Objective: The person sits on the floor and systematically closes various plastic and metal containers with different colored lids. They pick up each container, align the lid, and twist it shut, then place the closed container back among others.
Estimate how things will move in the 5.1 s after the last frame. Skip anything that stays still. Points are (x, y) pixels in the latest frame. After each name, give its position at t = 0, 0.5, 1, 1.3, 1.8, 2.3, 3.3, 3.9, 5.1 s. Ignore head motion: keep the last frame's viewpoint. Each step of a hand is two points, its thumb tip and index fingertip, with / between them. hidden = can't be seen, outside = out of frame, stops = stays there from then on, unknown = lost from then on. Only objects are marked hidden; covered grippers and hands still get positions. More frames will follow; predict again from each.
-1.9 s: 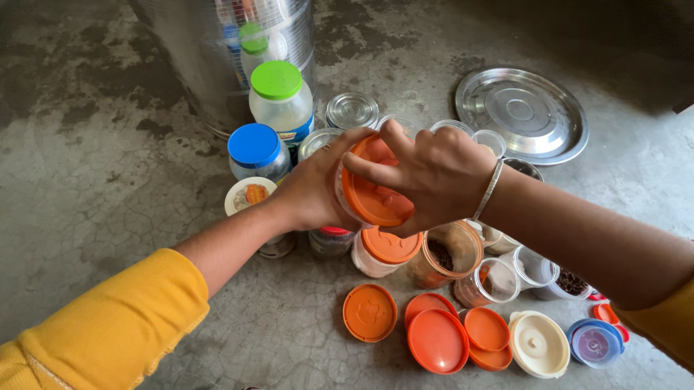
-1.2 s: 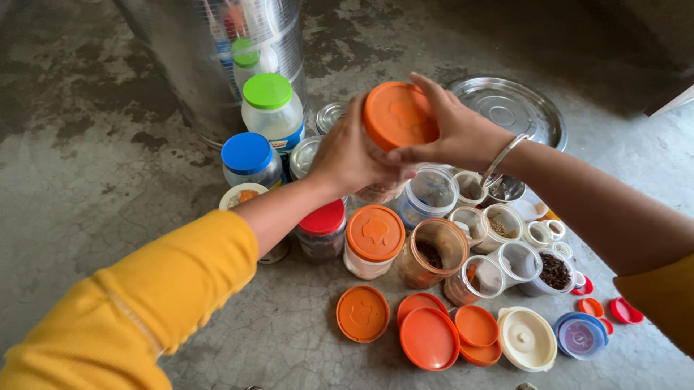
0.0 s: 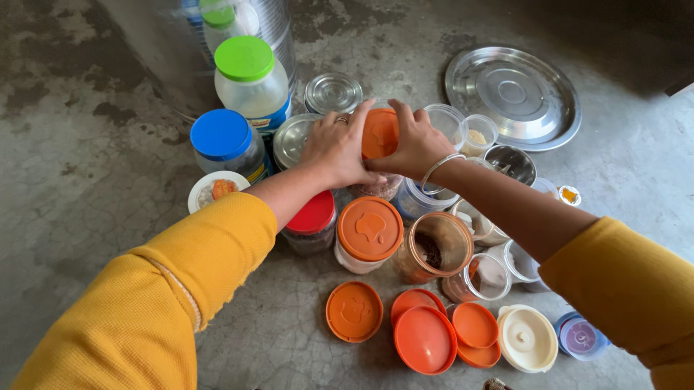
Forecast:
clear jar with orange apple-embossed lid: (378, 146) (374, 154) (373, 160) (375, 168) stops
clear jar of white powder: hidden (385, 111) (385, 111) (385, 111) (386, 106) (402, 79) (353, 165) (292, 186) (296, 182)
left hand: (382, 184)/(368, 97) (372, 193)/(367, 119) (364, 195)/(359, 129) (369, 142)/(367, 126) (361, 126)/(367, 129) (370, 116)/(377, 86) (370, 206)/(312, 106) (333, 218)/(262, 130) (313, 348)/(340, 329)
right hand: (371, 169)/(396, 100) (367, 178)/(385, 117) (365, 173)/(383, 128) (410, 140)/(402, 128) (410, 127)/(407, 130) (417, 111)/(419, 113) (409, 191)/(387, 178) (350, 211)/(328, 171) (357, 317)/(361, 291)

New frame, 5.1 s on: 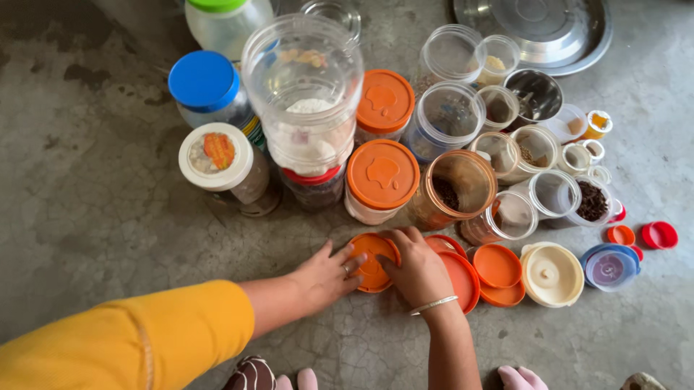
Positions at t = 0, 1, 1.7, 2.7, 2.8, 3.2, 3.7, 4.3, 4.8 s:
clear jar of white powder: (305, 97) (305, 97) (305, 97) (367, 97) (370, 96) (368, 89) (355, 101) (344, 106) (344, 107)
orange apple-embossed lid: (371, 262) (382, 234) (442, 106) (421, 85) (421, 88) (419, 85) (406, 93) (395, 102) (393, 107)
left hand: (337, 292)/(363, 273) (360, 241)/(363, 236) (342, 185)/(274, 139) (394, 150)/(371, 20) (399, 147)/(376, 16) (400, 151)/(377, 18) (390, 153)/(365, 16) (380, 163)/(369, 26) (381, 164)/(369, 22)
right hand: (381, 259)/(383, 234) (417, 218)/(410, 223) (405, 165)/(482, 18) (444, 156)/(391, 8) (442, 155)/(384, 8) (415, 153)/outside (424, 148)/(404, 8) (405, 164)/(379, 19) (436, 146)/(338, 103)

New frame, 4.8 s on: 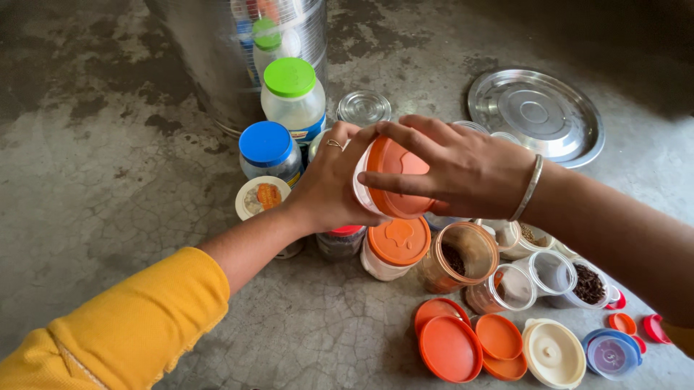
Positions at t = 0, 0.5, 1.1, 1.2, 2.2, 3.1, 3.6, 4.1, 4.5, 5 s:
clear jar of white powder: (365, 179) (362, 173) (360, 177) (358, 175) (355, 170) (355, 172) (355, 172) (359, 174) stops
orange apple-embossed lid: (399, 175) (393, 165) (393, 172) (394, 169) (389, 162) (389, 164) (390, 164) (392, 166) stops
left hand: (388, 222)/(385, 120) (387, 216)/(378, 117) (384, 220)/(381, 117) (382, 219)/(381, 116) (380, 216)/(374, 110) (378, 218)/(377, 115) stops
right hand: (432, 211)/(359, 174) (387, 224)/(389, 104) (408, 222)/(378, 115) (401, 222)/(335, 119) (404, 209)/(384, 99) (397, 207)/(369, 115) (402, 201)/(393, 96) (404, 224)/(350, 125) (405, 226)/(357, 133) (405, 221)/(378, 114)

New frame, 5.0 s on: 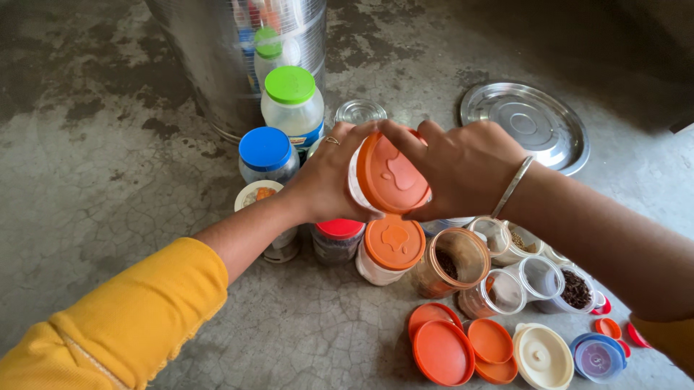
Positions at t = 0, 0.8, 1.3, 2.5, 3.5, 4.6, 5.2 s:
clear jar of white powder: (359, 179) (388, 165) (452, 130) (411, 130) (399, 156) (393, 153) (393, 153)
orange apple-embossed lid: (394, 171) (419, 150) (486, 78) (424, 94) (405, 135) stops
clear jar of brown beans: hidden hidden (449, 154) (449, 154) (449, 154) (455, 151) (471, 119)
left hand: (376, 221)/(379, 123) (405, 201)/(395, 107) (485, 132)/(466, 62) (437, 121)/(392, 82) (402, 147)/(392, 140) (431, 151)/(431, 151) (461, 122)/(461, 121)
right hand: (402, 224)/(377, 121) (427, 204)/(404, 99) (477, 115)/(491, 54) (444, 102)/(439, 105) (420, 156)/(421, 135) (466, 160)/(475, 173) (486, 114)/(493, 120)

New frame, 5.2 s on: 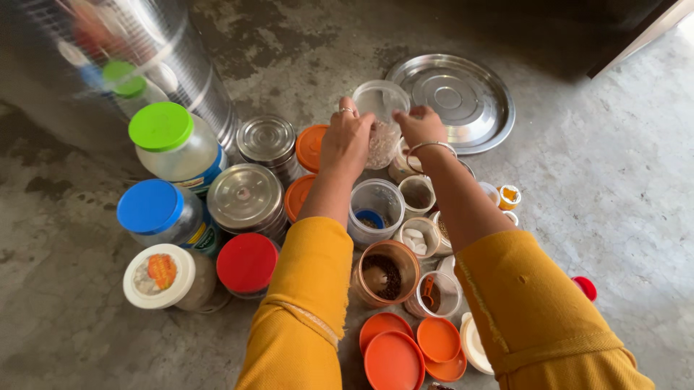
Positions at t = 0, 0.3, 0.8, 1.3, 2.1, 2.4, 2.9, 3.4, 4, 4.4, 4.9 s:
clear jar of brown beans: (378, 122) (372, 114) (284, 210) (190, 293) outside (255, 384) (283, 374) (287, 363) (283, 375) (277, 379) (279, 380)
plain red-orange lid: (394, 362) (394, 362) (394, 362) (394, 362) (394, 362) (394, 362) (394, 362) (382, 347) (381, 332) (346, 332) (339, 348)
left hand: (366, 129)/(368, 128) (359, 133)/(359, 120) (272, 199)/(265, 183) (100, 295)/(98, 233) (183, 383)/(175, 354) outside/(212, 382) outside/(248, 383) outside outside/(283, 329) outside/(279, 331) outside/(297, 335)
right hand: (396, 113)/(408, 114) (400, 80)/(405, 77) (282, 199)/(309, 126) (187, 241)/(198, 189) (219, 382)/(247, 312) outside/(283, 335) outside/(321, 347) outside/(363, 371) outside/(372, 382) (338, 381)/(347, 353) (306, 383)/(329, 352)

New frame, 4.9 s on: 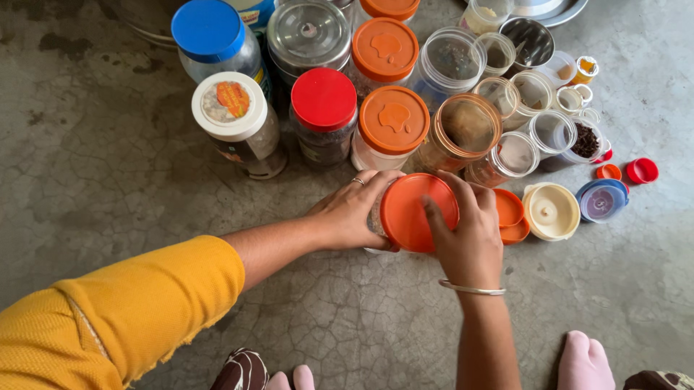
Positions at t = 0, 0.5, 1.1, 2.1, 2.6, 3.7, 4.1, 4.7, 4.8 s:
clear jar of brown beans: (381, 219) (403, 221) (352, 218) (335, 213) (338, 214) stops
plain red-orange lid: (419, 212) (430, 220) (385, 216) (366, 215) (371, 215) (377, 211) stops
left hand: (394, 252)/(402, 172) (413, 260)/(423, 178) (345, 254)/(371, 173) (334, 245)/(361, 165) (336, 247)/(361, 164) (350, 251)/(368, 166) stops
right hand: (426, 202)/(447, 175) (413, 255)/(440, 176) (363, 256)/(388, 174) (360, 231)/(312, 182) (380, 214)/(311, 200) (404, 242)/(364, 172) (405, 238)/(367, 177) (415, 245)/(346, 196) (397, 211)/(339, 225)

